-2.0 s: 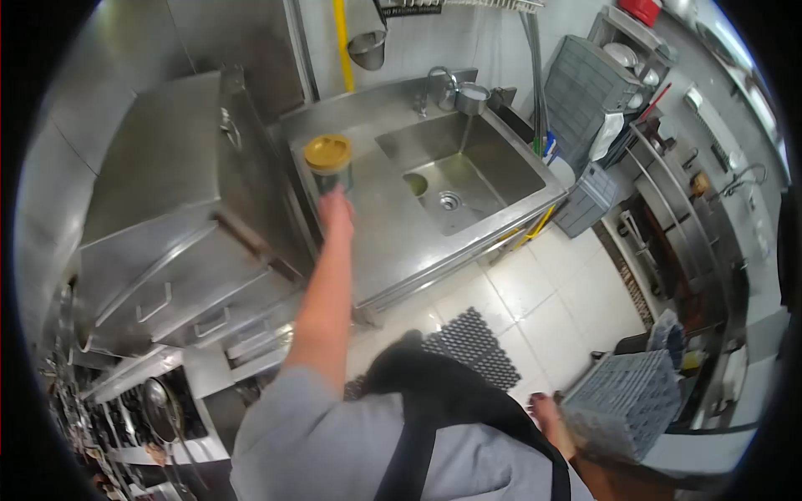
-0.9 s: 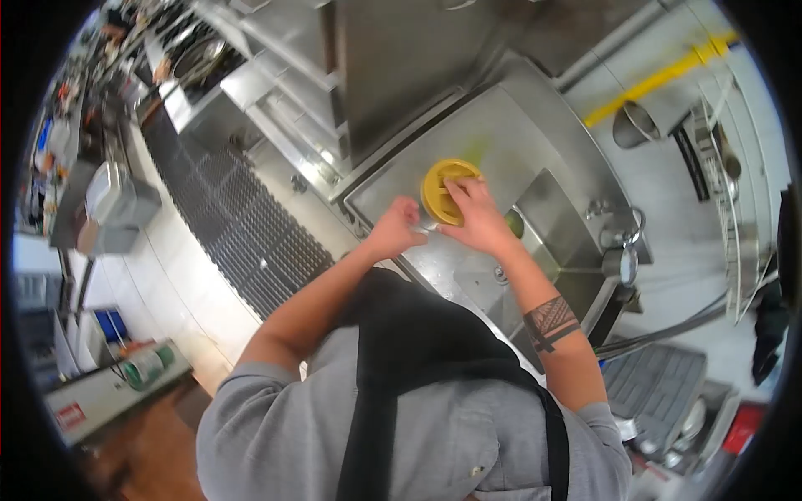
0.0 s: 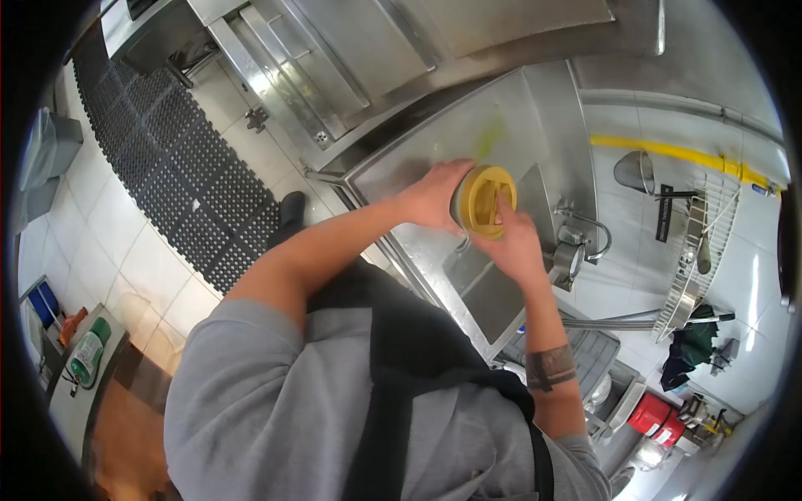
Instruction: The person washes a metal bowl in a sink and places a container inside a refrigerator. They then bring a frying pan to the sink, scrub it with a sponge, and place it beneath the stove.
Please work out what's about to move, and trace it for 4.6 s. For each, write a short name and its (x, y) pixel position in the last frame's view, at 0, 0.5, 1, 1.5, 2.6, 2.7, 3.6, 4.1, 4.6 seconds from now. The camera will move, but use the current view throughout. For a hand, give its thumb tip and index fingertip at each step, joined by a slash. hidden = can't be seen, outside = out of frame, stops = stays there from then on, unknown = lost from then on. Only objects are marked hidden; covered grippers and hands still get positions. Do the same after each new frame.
pitcher with yellow lid: (480, 203) (482, 201) (502, 211) (487, 206) (553, 243) (552, 243) (546, 264) (535, 279) (541, 266)
left hand: (465, 227)/(477, 161) (463, 224)/(475, 160) (504, 212)/(487, 183) (493, 204)/(473, 187) (558, 245)/(552, 239) (557, 244)/(551, 236) (547, 261)/(542, 250) (565, 273)/(556, 263) (552, 267)/(544, 263)
right hand: (475, 233)/(503, 197) (485, 242)/(494, 198) (520, 251)/(540, 238) (572, 227)/(578, 219) (561, 247)/(555, 238) (558, 247)/(554, 238) (561, 275)/(551, 259) (538, 264)/(535, 254) (551, 261)/(537, 250)

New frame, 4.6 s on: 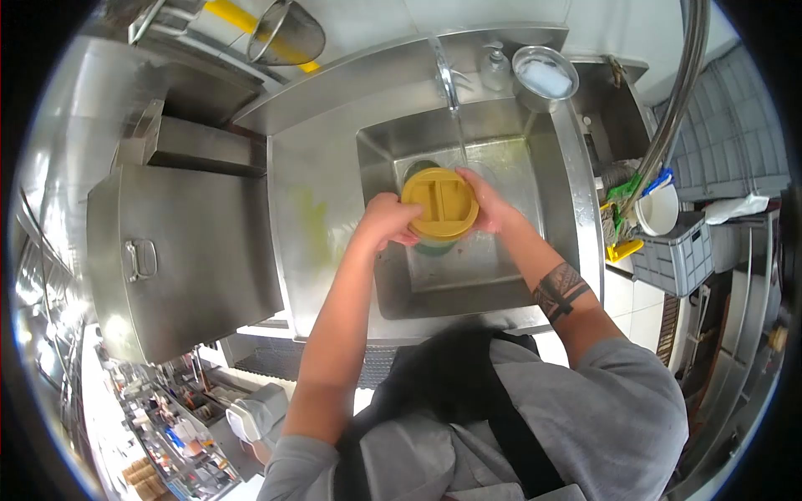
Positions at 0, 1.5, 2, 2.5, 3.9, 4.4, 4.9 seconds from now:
pitcher with yellow lid: (439, 209) (318, 333) (319, 333) (319, 352) (369, 442) (373, 443) (374, 447)
small metal bowl: (422, 170) (420, 183) (451, 161) (439, 159) (413, 171) (334, 322) (327, 249)
left hand: (418, 213)/(415, 218) (311, 357)/(312, 350) (311, 357)/(315, 345) (317, 377)/(320, 363) (373, 459)/(374, 450) (382, 460)/(380, 453) (381, 464)/(378, 457)
right hand: (462, 168)/(438, 185) (427, 188)/(436, 186) (452, 167)/(448, 163) (453, 168)/(455, 159) (430, 190)/(433, 183) (344, 328)/(344, 319) (339, 275)/(333, 279)

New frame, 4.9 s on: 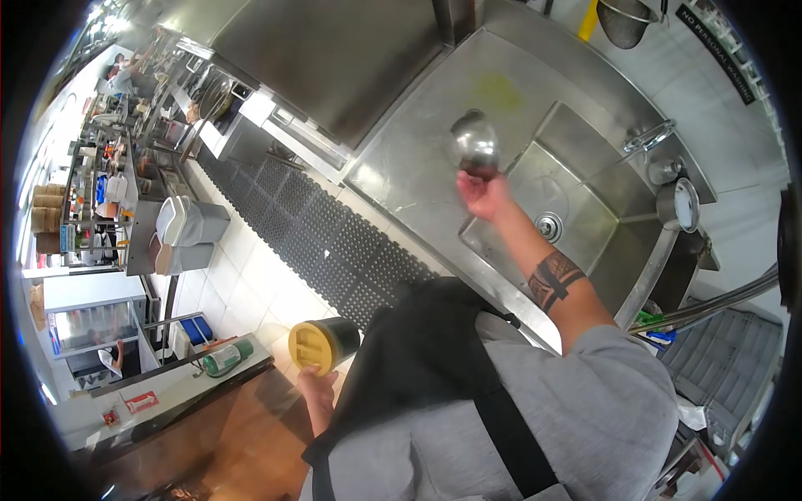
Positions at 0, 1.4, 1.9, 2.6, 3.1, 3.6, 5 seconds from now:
pitcher with yellow lid: (322, 344) (316, 332) (314, 345) (333, 328) (337, 322) (333, 317) (257, 320)
small metal bowl: (475, 144) (575, 165) (416, 137) (615, 184) (633, 166) (581, 228) hidden
left hand: (316, 368)/(316, 358) (319, 358)/(315, 348) (311, 367)/(313, 357) (325, 350)/(321, 338) (329, 347)/(328, 337) (320, 341)/(324, 328) (259, 335)/(262, 334)
right hand: (475, 171)/(464, 169) (582, 187)/(586, 183) (440, 148)/(429, 152) (635, 176)/(636, 172) (643, 162)/(644, 151) (589, 236)/(589, 234) (291, 219)/(294, 206)

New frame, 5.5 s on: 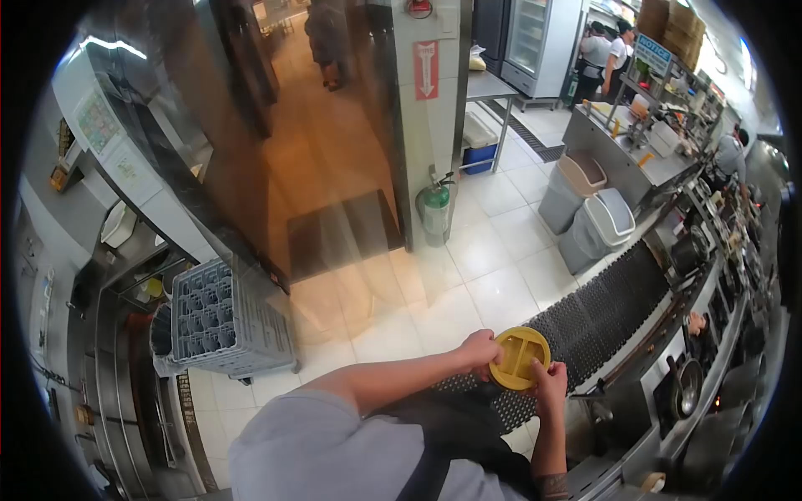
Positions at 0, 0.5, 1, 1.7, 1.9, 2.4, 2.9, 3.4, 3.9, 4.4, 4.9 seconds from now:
pitcher with yellow lid: (519, 358) (565, 249) (555, 157) (557, 90) (551, 70) (535, 58) (541, 53) (537, 48) (535, 52) (519, 51) (499, 40)
left hand: (499, 358)/(496, 348) (542, 236)/(539, 244) (534, 154)/(550, 154) (545, 94)/(552, 98) (544, 74)/(547, 76) (523, 60)/(529, 61) (528, 56)/(531, 58) (532, 48)/(530, 51) (531, 49)/(531, 52) (516, 49)/(514, 51) (498, 39)/(496, 41)
right hand: (537, 361)/(544, 363) (580, 246)/(582, 249) (570, 149)/(573, 156) (564, 85)/(564, 79) (557, 70)/(558, 66) (541, 59)/(543, 53) (544, 50)/(546, 46) (546, 49)/(544, 45) (546, 52)/(544, 48) (570, 101)/(571, 104) (538, 64)/(540, 67)

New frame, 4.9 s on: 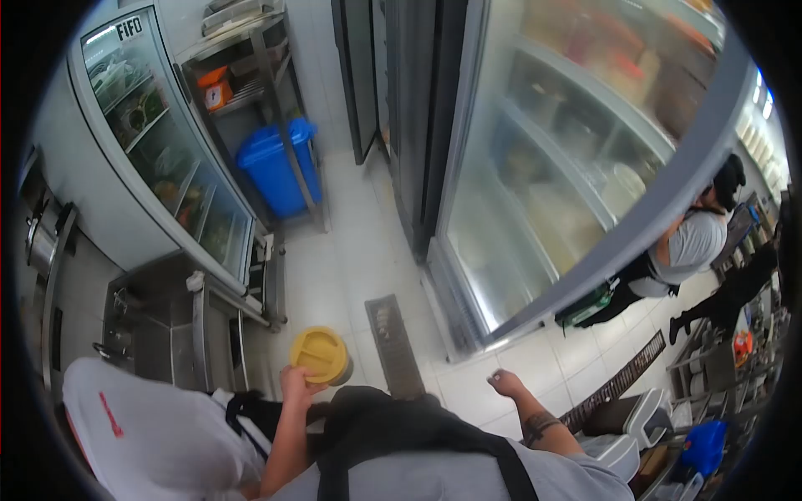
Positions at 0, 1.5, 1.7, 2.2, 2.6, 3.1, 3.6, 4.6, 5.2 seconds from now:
pitcher with yellow lid: (322, 358) (318, 157) (323, 159) (365, 143) (506, 83) (664, 81) (663, 94) hidden hidden
glass refrigerator door: (570, 169) (590, 172) (566, 138) (434, 287) (493, 415) (507, 453) (500, 439) (588, 152) (608, 155)
left hand: (311, 371)/(311, 364) (308, 153)/(313, 153) (313, 154)/(318, 154) (359, 132)/(370, 138) (499, 52)/(518, 64) (661, 32)/(671, 43) (665, 49)/(671, 62) (419, 173)/(418, 177) (382, 251)/(384, 250)
right hand: (487, 380)/(494, 378) (447, 57)/(451, 58) (399, 58)/(397, 57) (286, 132)/(244, 118) (225, 276)/(193, 304) (216, 325)/(201, 376) (229, 271)/(208, 321) (306, 293)/(303, 303) (294, 348)/(291, 345)

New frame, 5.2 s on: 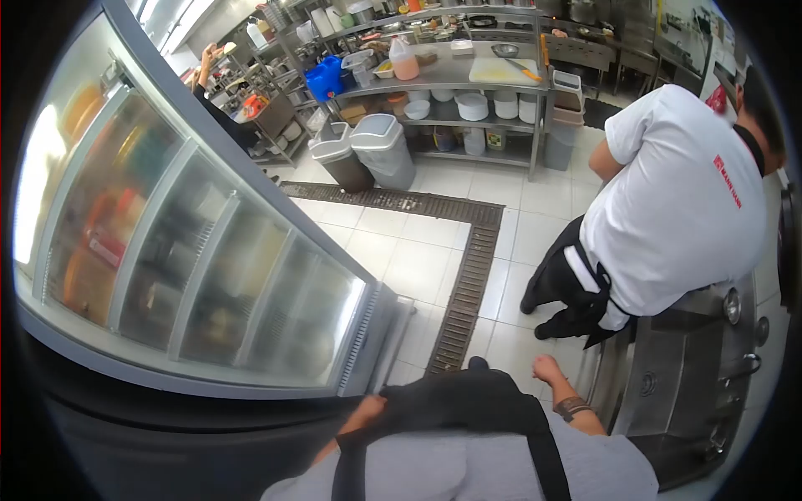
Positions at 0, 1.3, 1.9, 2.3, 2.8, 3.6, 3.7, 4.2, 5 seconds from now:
plastic jug with red cap: (402, 59) (402, 59) (402, 59) (400, 63) (395, 82) (423, 148) (420, 147) (421, 142) hidden
left hand: (384, 399)/(382, 402) (392, 235)/(390, 243) (369, 201)/(372, 208) (383, 200)/(388, 206) (359, 171)/(363, 177) (395, 180)/(397, 187) (394, 175)/(396, 182) (384, 170)/(387, 174) (361, 150)/(363, 155)
right hand: (531, 367)/(534, 374) (493, 233)/(497, 240) (407, 62)/(413, 63) (394, 51)/(401, 52) (389, 62)/(397, 68) (422, 135)/(424, 142) (419, 133)/(421, 139) (422, 130)/(424, 133) (408, 137)/(409, 135)

